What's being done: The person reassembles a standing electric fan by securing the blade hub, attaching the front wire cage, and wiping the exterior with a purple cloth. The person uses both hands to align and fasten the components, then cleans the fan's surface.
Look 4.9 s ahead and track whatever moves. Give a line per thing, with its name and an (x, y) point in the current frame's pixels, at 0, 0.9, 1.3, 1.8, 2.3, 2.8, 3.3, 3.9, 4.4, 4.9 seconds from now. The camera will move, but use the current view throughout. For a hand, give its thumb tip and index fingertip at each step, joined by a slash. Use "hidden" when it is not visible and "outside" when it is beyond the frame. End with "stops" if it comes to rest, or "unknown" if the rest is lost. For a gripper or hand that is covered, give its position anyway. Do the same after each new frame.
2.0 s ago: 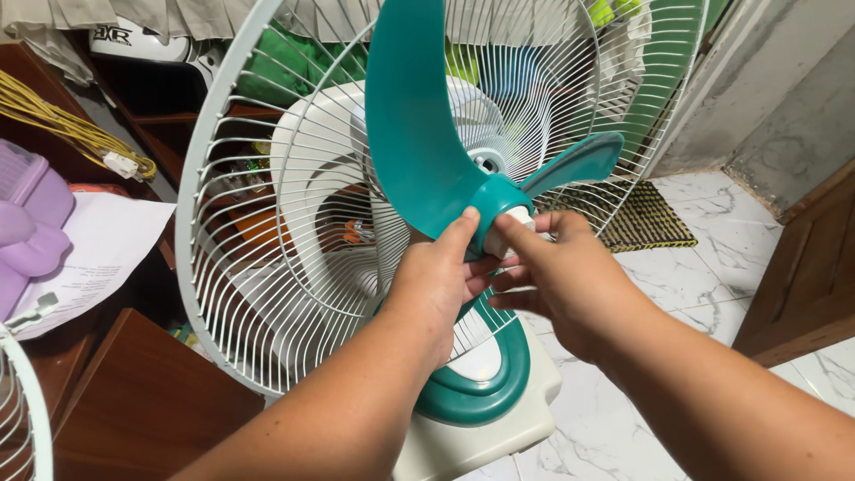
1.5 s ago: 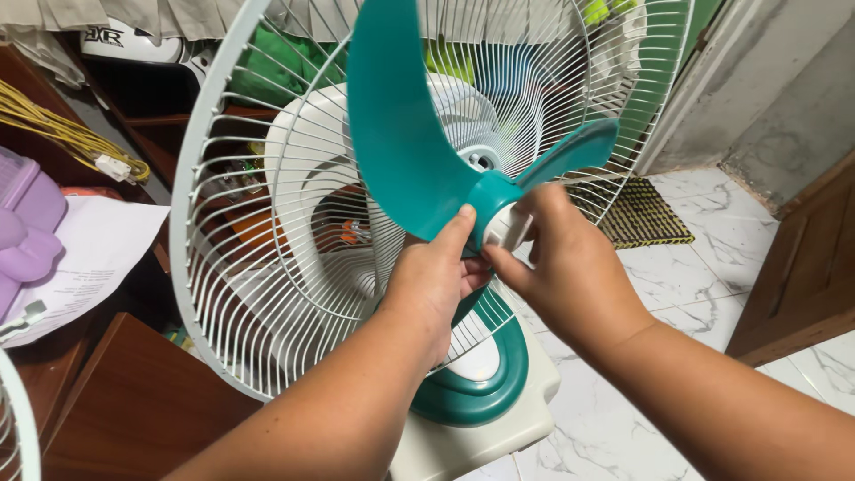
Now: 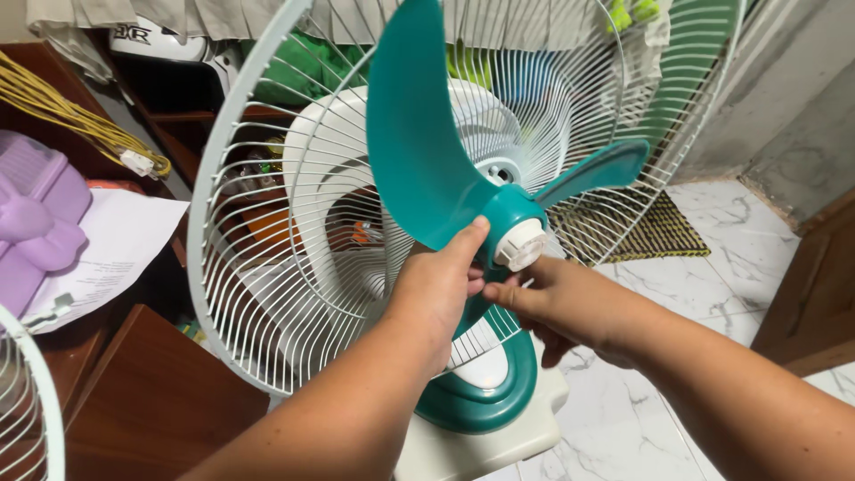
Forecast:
front wire fan cage with teal center: (24, 398) (24, 398) (24, 398) outside outside outside outside outside outside outside
left hand: (481, 222)/(482, 244) (337, 342)/(314, 325) outside outside outside outside outside outside outside outside
right hand: (482, 287)/(507, 304) (394, 371)/(403, 385) outside/(162, 448) outside outside outside unknown

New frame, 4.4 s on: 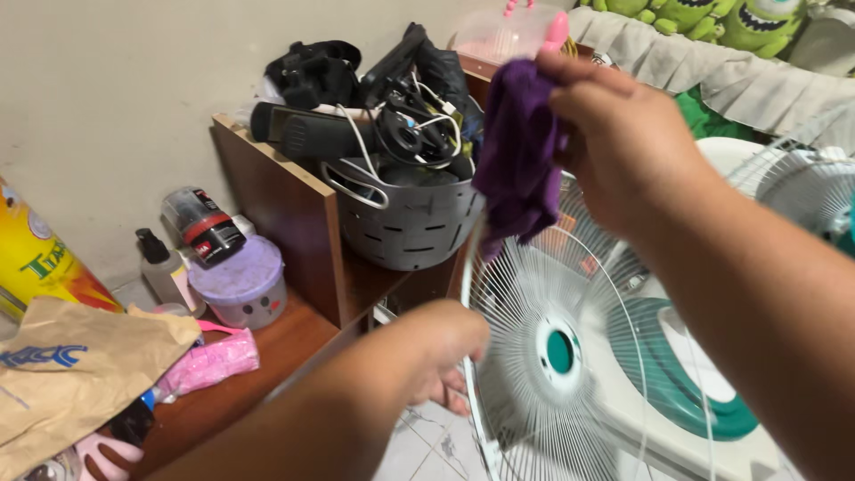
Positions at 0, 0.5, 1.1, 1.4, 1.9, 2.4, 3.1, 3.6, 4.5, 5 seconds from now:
front wire fan cage with teal center: (561, 351) (560, 344) (612, 382) (693, 405) outside outside outside outside outside outside
purple cloth: (518, 154) (428, 139) (428, 139) (428, 139) (428, 139) hidden hidden hidden hidden hidden
left hand: (479, 350)/(480, 351) (479, 341)/(487, 340) (612, 383)/(561, 365) (753, 412)/(664, 356) (807, 379)/(721, 329) (797, 259)/(785, 214) outside (854, 226)/(827, 251) (814, 82)/(790, 95) (839, 77)/(806, 89)
right hand: (556, 93)/(536, 58) (532, 138)/(527, 119) (567, 277)/(568, 267) (740, 301)/(709, 291) outside outside outside outside outside outside

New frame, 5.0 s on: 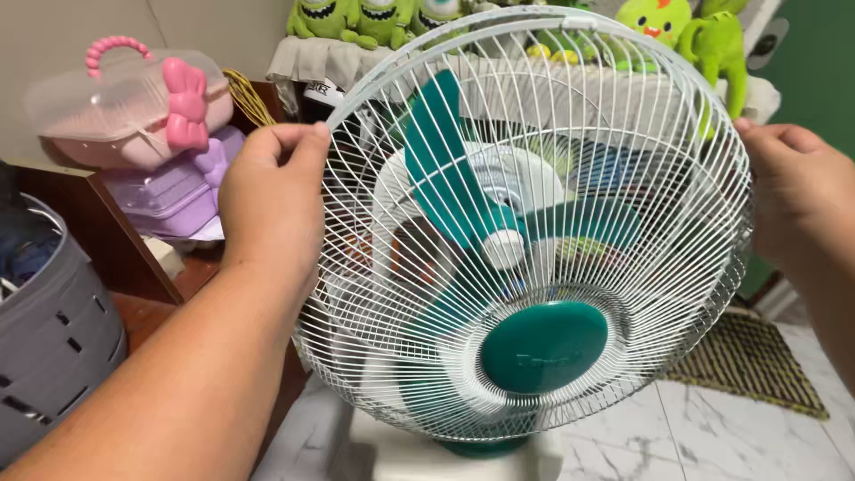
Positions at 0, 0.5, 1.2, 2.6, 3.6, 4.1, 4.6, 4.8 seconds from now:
front wire fan cage with teal center: (528, 254) (514, 230) (520, 235) (518, 232) (514, 229) (515, 229) (530, 234) (526, 238)
left hand: (322, 131)/(320, 144) (312, 106)/(308, 118) (309, 115)/(309, 118) (303, 130)/(303, 136) (292, 136)/(303, 136) (291, 144)/(307, 138) (310, 151)/(308, 150) (326, 158)/(324, 158)
right hand: (744, 126)/(739, 141) (706, 106)/(700, 117) (706, 99)/(698, 110) (698, 92)/(703, 102) (701, 101)/(699, 101) (705, 99)/(697, 100) (681, 57)/(674, 50) (553, 62)/(536, 31)

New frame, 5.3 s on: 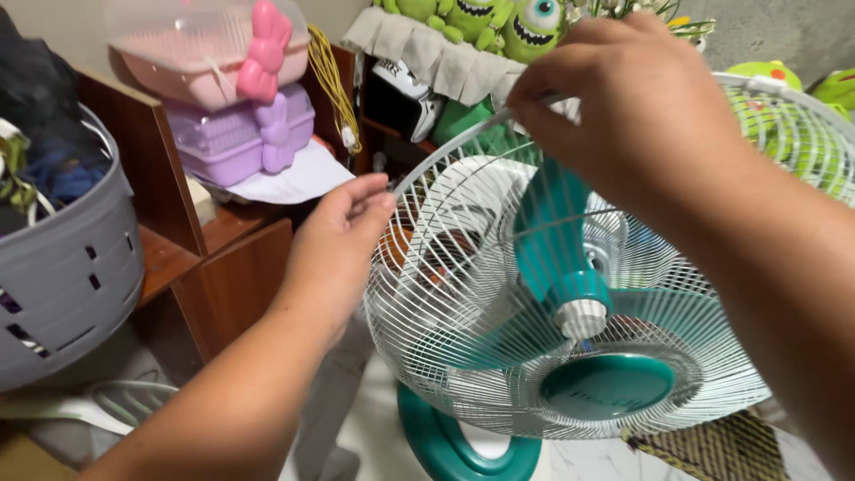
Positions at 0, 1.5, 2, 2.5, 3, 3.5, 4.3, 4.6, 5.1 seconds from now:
front wire fan cage with teal center: (588, 294) (561, 286) (566, 282) (562, 287) (565, 285) (564, 286) (555, 281) stops
left hand: (390, 198)/(392, 183) (395, 246)/(393, 246) (385, 258)/(385, 251) (382, 236)/(377, 225) (378, 215)/(380, 224) (370, 215)/(378, 224) (362, 254)/(360, 238) (363, 261)/(356, 257) (364, 256)/(353, 258)
right hand: (527, 117)/(528, 100) (554, 116)/(566, 103) (546, 112)/(562, 101) (545, 107)/(554, 104) (535, 110)/(551, 106) (534, 108)/(547, 103) (556, 98)/(543, 92) (557, 98)/(541, 91) (560, 98)/(539, 100)

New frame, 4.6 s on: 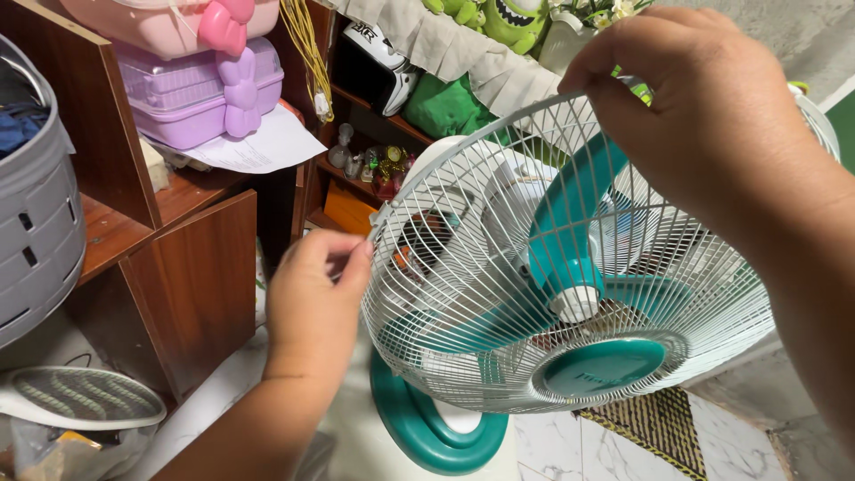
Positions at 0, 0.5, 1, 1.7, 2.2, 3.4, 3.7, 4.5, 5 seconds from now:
front wire fan cage with teal center: (581, 274) (579, 271) (587, 271) (587, 274) (581, 264) (598, 266) (620, 270) (658, 231) (536, 217)
left hand: (367, 249)/(357, 244) (369, 243)/(355, 246) (377, 257)/(362, 256) (333, 273)/(342, 261) (336, 287)/(336, 272) (360, 222)/(374, 221) (388, 184)/(377, 160) (746, 251)/(807, 177) (779, 263)/(807, 224)
right hand: (600, 91)/(585, 83) (601, 92)/(581, 91) (616, 92)/(589, 88) (594, 114)/(567, 87) (594, 109)/(577, 82) (599, 118)/(592, 102) (648, 160)/(648, 115) (745, 279)/(727, 270) (721, 246)/(712, 252)

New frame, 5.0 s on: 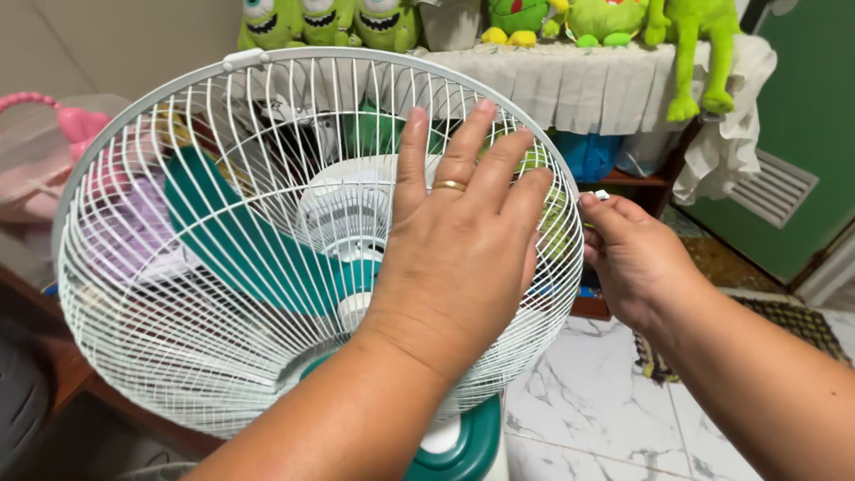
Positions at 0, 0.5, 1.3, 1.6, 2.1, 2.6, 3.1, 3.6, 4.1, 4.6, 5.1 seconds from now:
front wire fan cage with teal center: (307, 261) (338, 238) (419, 218) (422, 218) (401, 222) (408, 222) (413, 226) (438, 214) (324, 258) (385, 278) (388, 297)
left hand: (535, 230)/(544, 177) (571, 172)/(573, 130) (563, 166)/(563, 167) (565, 161)/(564, 164) (565, 163)/(561, 168) (575, 169)/(571, 167) (571, 168)/(589, 149) (566, 155)/(573, 152) (576, 244)/(592, 222) (529, 379)/(539, 355) (434, 386)/(427, 385)
right hand: (585, 194)/(582, 203) (571, 196)/(564, 192) (573, 200)/(555, 209) (582, 196)/(557, 203) (586, 201)/(564, 212) (557, 188)/(558, 206) (566, 190)/(565, 211) (577, 208)/(566, 221) (554, 297)/(528, 295) (534, 310)/(518, 313) (527, 308)/(515, 308)

